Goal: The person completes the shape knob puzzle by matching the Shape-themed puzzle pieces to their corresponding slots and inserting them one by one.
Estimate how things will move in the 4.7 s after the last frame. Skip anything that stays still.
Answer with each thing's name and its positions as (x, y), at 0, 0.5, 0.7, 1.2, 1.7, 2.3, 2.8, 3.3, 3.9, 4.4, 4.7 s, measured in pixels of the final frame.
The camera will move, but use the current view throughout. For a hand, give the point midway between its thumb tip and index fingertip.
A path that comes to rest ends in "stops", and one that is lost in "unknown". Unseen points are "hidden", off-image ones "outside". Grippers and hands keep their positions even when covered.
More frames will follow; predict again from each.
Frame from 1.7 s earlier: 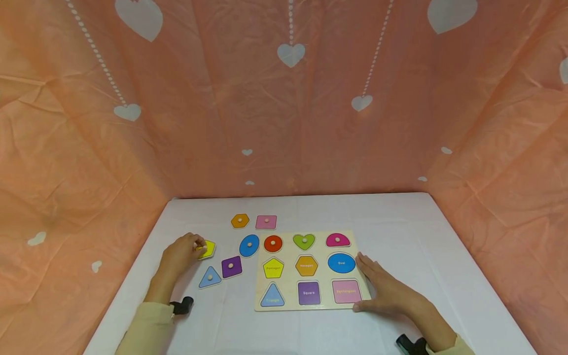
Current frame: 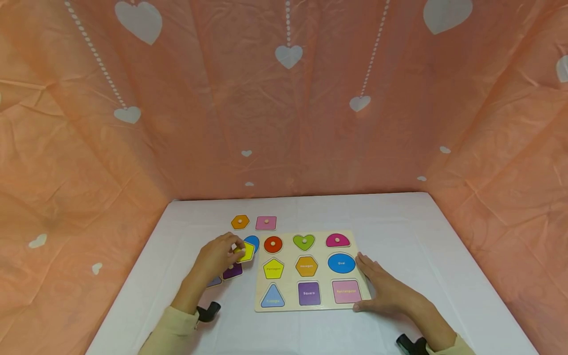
yellow pentagon puzzle piece: (244, 252) (257, 260) (263, 263) (270, 266) stops
left hand: (241, 253) (254, 261) (258, 264) (267, 267) (270, 269) (271, 270) (270, 270) (266, 263) (253, 246) (243, 234) (240, 230)

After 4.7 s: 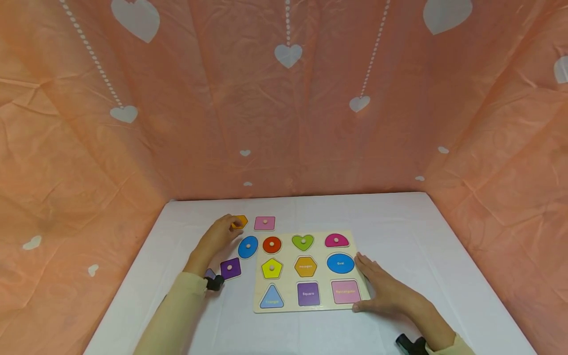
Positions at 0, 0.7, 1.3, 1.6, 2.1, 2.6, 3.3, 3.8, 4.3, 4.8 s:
orange hexagon puzzle piece: (239, 222) (239, 222) (238, 222) (239, 223) (239, 222) (240, 223) (245, 224) (255, 228) (264, 233) (275, 242)
left hand: (238, 230) (235, 222) (235, 223) (235, 222) (235, 222) (235, 222) (241, 224) (251, 228) (260, 235) (271, 242)

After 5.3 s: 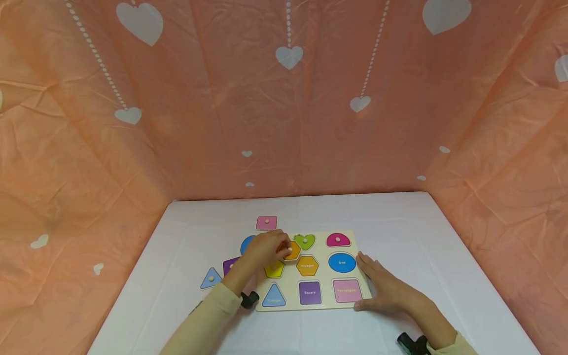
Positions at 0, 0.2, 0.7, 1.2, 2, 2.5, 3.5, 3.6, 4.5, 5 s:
orange hexagon puzzle piece: (289, 250) (295, 254) (303, 261) (307, 265) stops
left hand: (287, 251) (292, 255) (300, 262) (304, 266) (305, 266) (305, 266) (280, 251) (277, 250) (252, 243) (248, 244)

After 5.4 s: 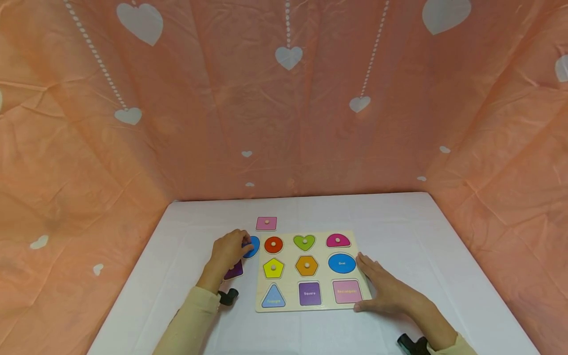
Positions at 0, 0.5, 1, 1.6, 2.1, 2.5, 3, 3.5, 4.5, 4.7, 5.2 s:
blue oval puzzle piece: (250, 247) (250, 246) (250, 244) (253, 241) (264, 242) (275, 244) (291, 247) (307, 250) (332, 258) (336, 258) (341, 259)
left hand: (247, 247) (246, 247) (244, 246) (248, 243) (258, 244) (270, 245) (287, 248) (303, 251) (328, 259) (332, 260) (336, 260)

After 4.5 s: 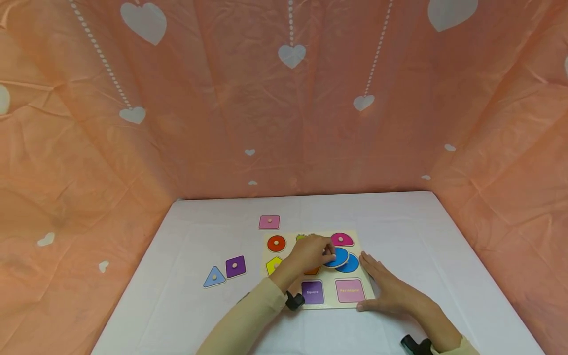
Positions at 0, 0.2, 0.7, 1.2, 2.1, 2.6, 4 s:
blue oval puzzle piece: (335, 257) (339, 257) (344, 259) stops
left hand: (331, 258) (335, 259) (339, 259) (342, 262) (343, 263) (343, 263) (307, 253)

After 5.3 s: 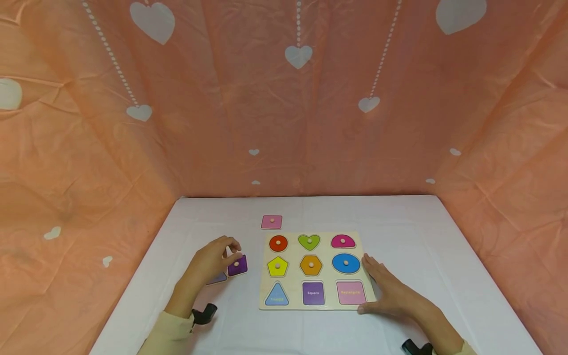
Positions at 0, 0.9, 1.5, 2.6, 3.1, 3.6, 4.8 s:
light blue triangle puzzle piece: (217, 279) (217, 279) (217, 279) (216, 274) (222, 270) (233, 269) (252, 277)
left hand: (237, 255) (213, 266) (212, 274) (213, 276) (218, 271) (228, 271) (248, 278)

